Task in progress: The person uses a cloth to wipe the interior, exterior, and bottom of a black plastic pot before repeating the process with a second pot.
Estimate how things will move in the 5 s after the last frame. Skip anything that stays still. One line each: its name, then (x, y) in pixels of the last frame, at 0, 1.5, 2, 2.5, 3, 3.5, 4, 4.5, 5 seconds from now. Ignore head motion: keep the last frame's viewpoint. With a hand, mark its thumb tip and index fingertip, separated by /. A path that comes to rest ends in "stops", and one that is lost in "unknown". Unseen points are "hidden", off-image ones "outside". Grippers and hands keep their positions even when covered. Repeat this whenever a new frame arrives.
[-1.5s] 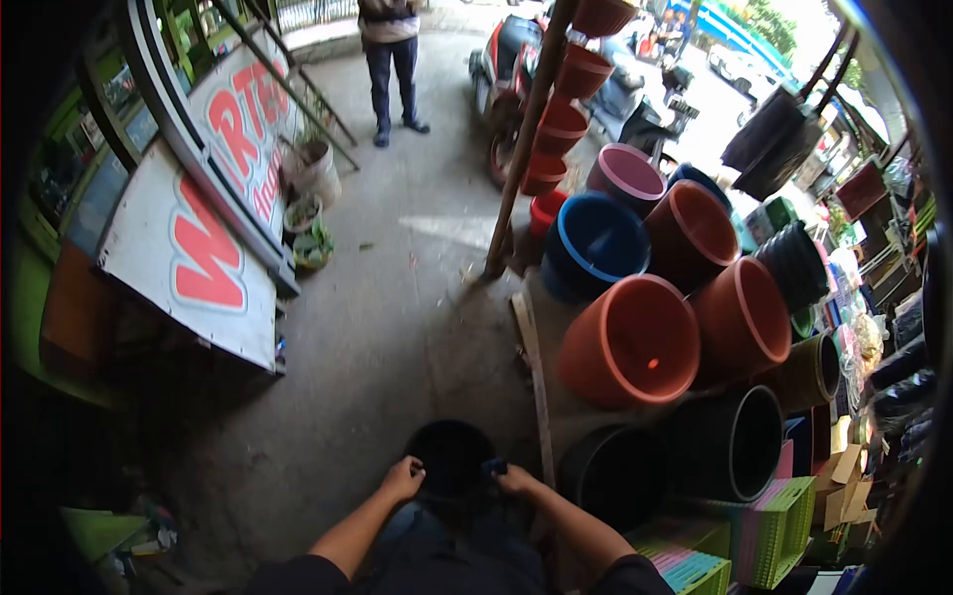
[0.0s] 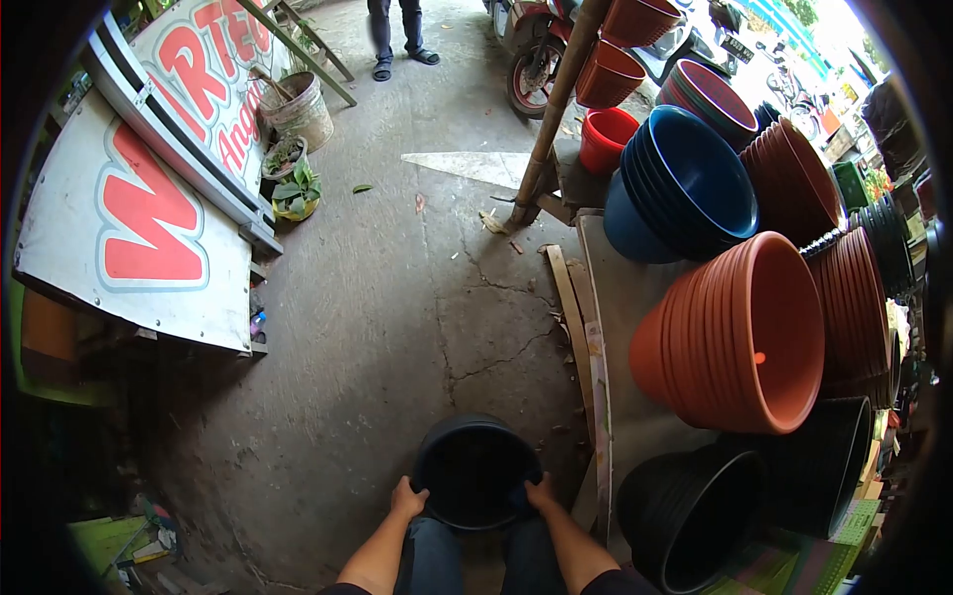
black plastic pot: (476, 472) outside outside outside outside outside outside outside outside
blue cloth: (524, 488) (536, 592) hidden hidden hidden hidden hidden outside outside
left hand: (429, 492)/(412, 482) outside outside outside outside outside outside outside outside
right hand: (519, 482)/(542, 471) (577, 577)/(546, 558) (399, 573)/(391, 528) (495, 507)/(504, 465) (510, 552)/(518, 528) (523, 562)/(544, 530) outside/(485, 565) outside outside

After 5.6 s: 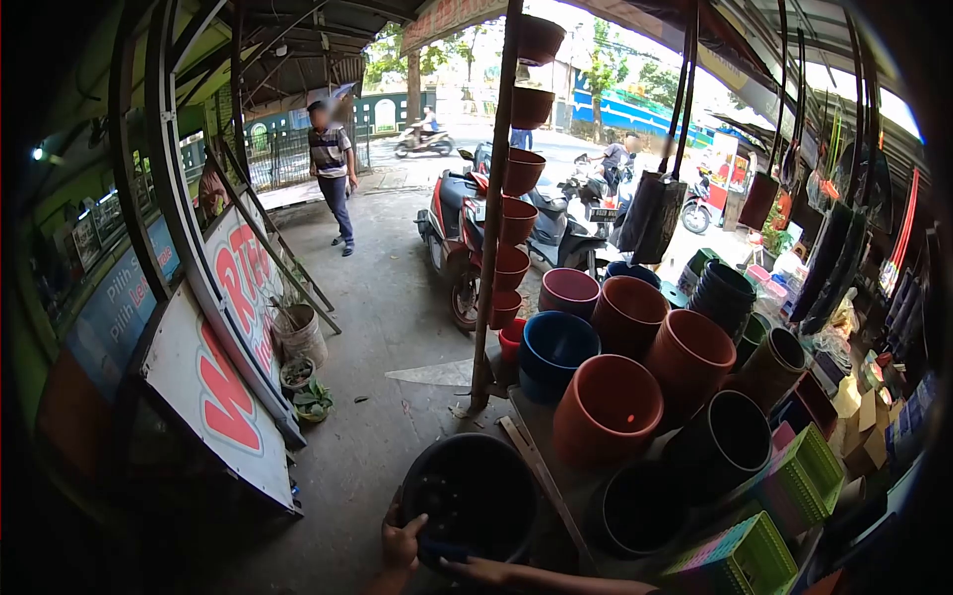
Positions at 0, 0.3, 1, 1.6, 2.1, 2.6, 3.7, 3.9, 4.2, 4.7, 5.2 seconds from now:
black plastic pot: (469, 501) (486, 517) (489, 531) (460, 525) (455, 516) (435, 465) (473, 505) (479, 501) (485, 528) (437, 480) (451, 511)
blue cloth: (444, 553) (486, 473) (440, 504) (501, 463) (505, 459) (461, 546) (449, 544) (455, 546) (495, 461) (441, 534) (519, 449)
left hand: (425, 520)/(414, 492) (441, 525)/(428, 503) (449, 533)/(435, 502) (403, 527)/(397, 513) (405, 509)/(407, 494) (421, 522)/(402, 511) (439, 518)/(442, 524) (444, 526)/(445, 531) (452, 546)/(457, 540) (375, 490)/(404, 486) (368, 513)/(392, 508)
right hand: (441, 569)/(444, 568) (497, 469)/(469, 480) (455, 511)/(427, 491) (501, 479)/(501, 458) (500, 480)/(499, 455) (466, 524)/(465, 529) (464, 553)/(453, 519) (455, 565)/(438, 522) (486, 475)/(478, 469) (436, 580)/(417, 537) (527, 443)/(505, 449)

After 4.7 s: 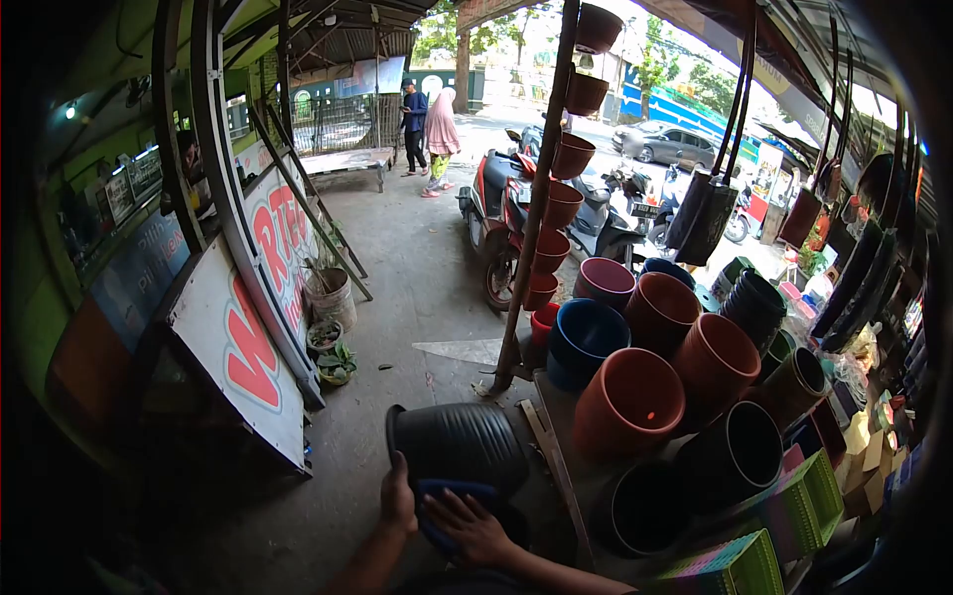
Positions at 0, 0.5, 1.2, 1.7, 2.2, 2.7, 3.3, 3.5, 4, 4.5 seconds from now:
black plastic pot: (459, 451) (468, 484) (460, 466) (476, 500) (457, 481) (449, 468) (495, 454) (558, 435) (752, 414) (760, 439)
blue cloth: (454, 506) (542, 429) (513, 472) (494, 448) (545, 455) (528, 471) (551, 476) (620, 468) (798, 463) (778, 488)
left hand: (396, 453)/(424, 454) (385, 477)/(409, 474) (395, 468)/(424, 466) (438, 491)/(444, 488) (399, 478)/(415, 478) (427, 483)/(424, 476) (520, 509)/(517, 501) (570, 509)/(565, 487) (717, 407)/(714, 393) (747, 423)/(746, 410)
right hand: (442, 552)/(430, 506) (552, 424)/(528, 428) (479, 497)/(501, 460) (494, 467)/(493, 447) (538, 461)/(538, 442) (541, 466)/(532, 463) (539, 471)/(564, 451) (606, 465)/(625, 447) (795, 453)/(801, 448) (783, 469)/(802, 464)

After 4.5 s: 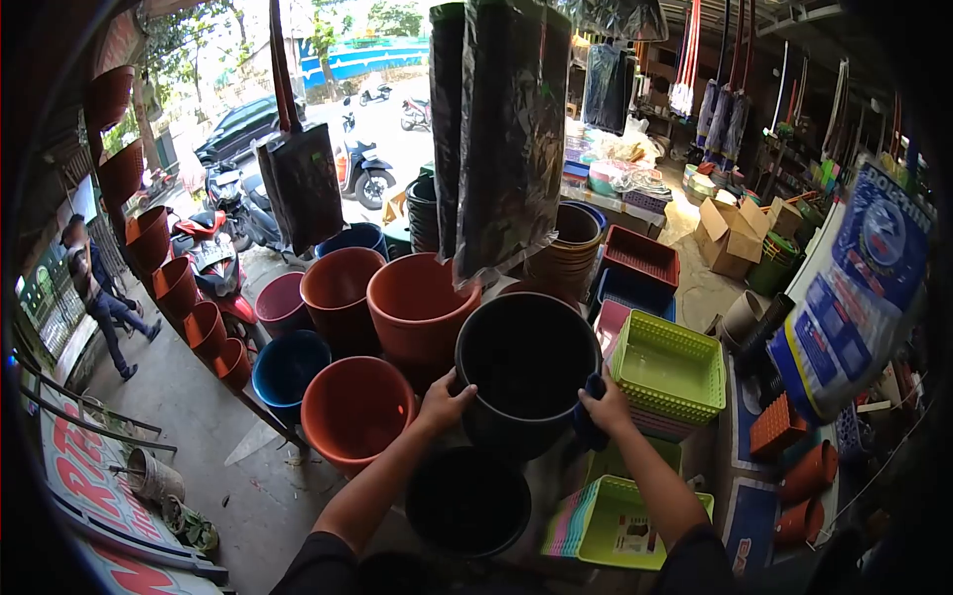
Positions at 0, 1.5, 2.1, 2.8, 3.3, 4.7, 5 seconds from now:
black plastic pot: (390, 586) (390, 586) (390, 586) (389, 587) (387, 587) outside outside
blue cloth: (591, 411) (357, 509) (398, 579) (427, 569) (424, 574) hidden hidden
left hand: (476, 386)/(469, 366) (355, 559)/(352, 549) outside outside outside outside outside
right hand: (580, 390)/(609, 359) (340, 498)/(349, 498) (400, 581)/(403, 579) (420, 563)/(425, 552) (416, 567)/(423, 555) (303, 591)/outside outside

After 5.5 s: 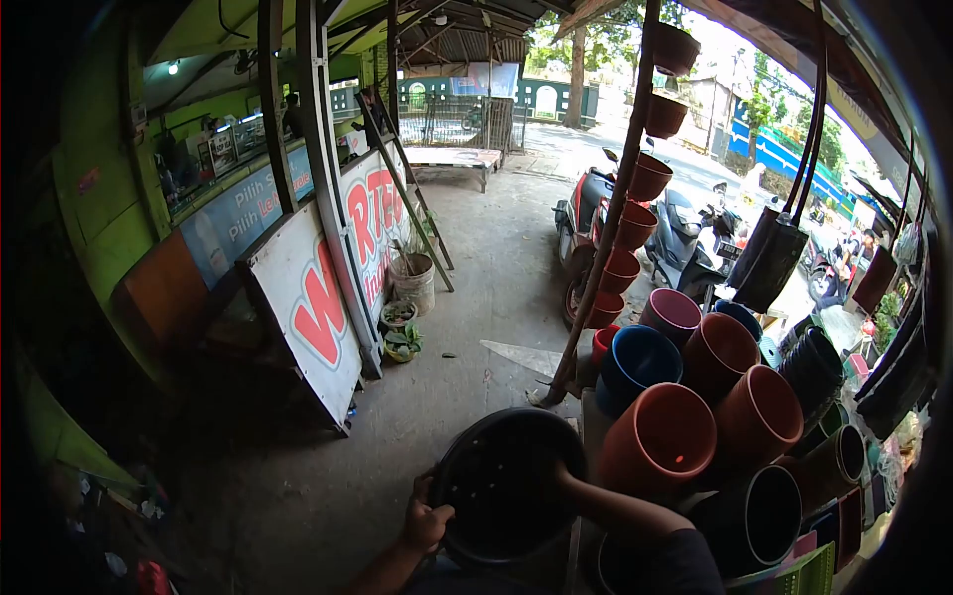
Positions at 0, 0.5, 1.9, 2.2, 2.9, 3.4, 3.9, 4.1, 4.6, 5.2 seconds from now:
black plastic pot: (509, 485) (519, 485) (531, 503) (513, 478) (559, 503) (565, 489) (567, 555) (550, 585) outside outside
blue cloth: hidden hidden hidden hidden (526, 460) (609, 529) outside outside outside outside
left hand: (450, 512)/(447, 477) (461, 508)/(458, 472) (475, 507)/(469, 482) (461, 494)/(454, 467) (498, 494)/(500, 484) (510, 462)/(517, 461) (572, 485)/(581, 480) (560, 524)/(576, 515) (518, 589)/(537, 549) outside
right hand: (518, 492)/(511, 477) (505, 523)/(510, 512) (538, 483)/(521, 466) (550, 494)/(542, 475) (512, 497)/(521, 454) (596, 522)/(616, 523) outside outside outside outside

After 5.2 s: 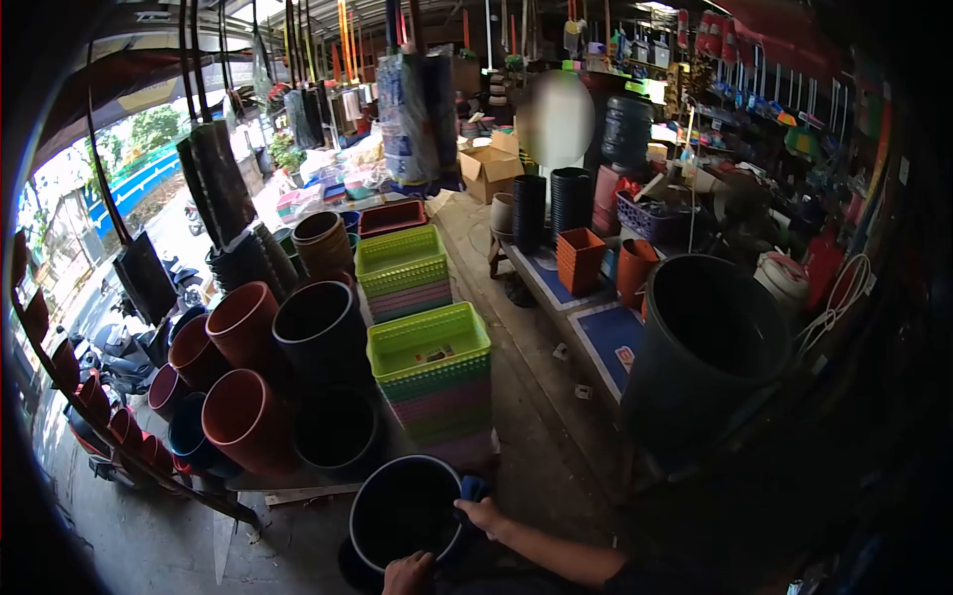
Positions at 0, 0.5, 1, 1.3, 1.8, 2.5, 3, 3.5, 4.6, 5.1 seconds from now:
black plastic pot: (408, 513) (527, 499) (538, 515) (497, 492) (486, 502) (492, 492) (511, 504) (461, 486) (298, 466) (256, 347)
blue cloth: (472, 492) (496, 515) (543, 452) (481, 513) (572, 483) (496, 500) (559, 444) (566, 469) (364, 463) (293, 365)
left hand: (434, 571)/(434, 561) (482, 510)/(483, 510) (498, 530)/(493, 530) (446, 499)/(461, 504) (407, 511)/(436, 510) (436, 497)/(454, 497) (445, 497)/(455, 499) (394, 494)/(411, 490) (316, 508)/(308, 498) (274, 394)/(270, 387)
right hand: (456, 504)/(461, 517) (501, 566)/(482, 528) (537, 467)/(535, 465) (481, 551)/(463, 515) (561, 471)/(539, 469) (495, 550)/(480, 504) (571, 438)/(549, 446) (565, 477)/(556, 464) (371, 471)/(370, 462) (310, 397)/(281, 350)

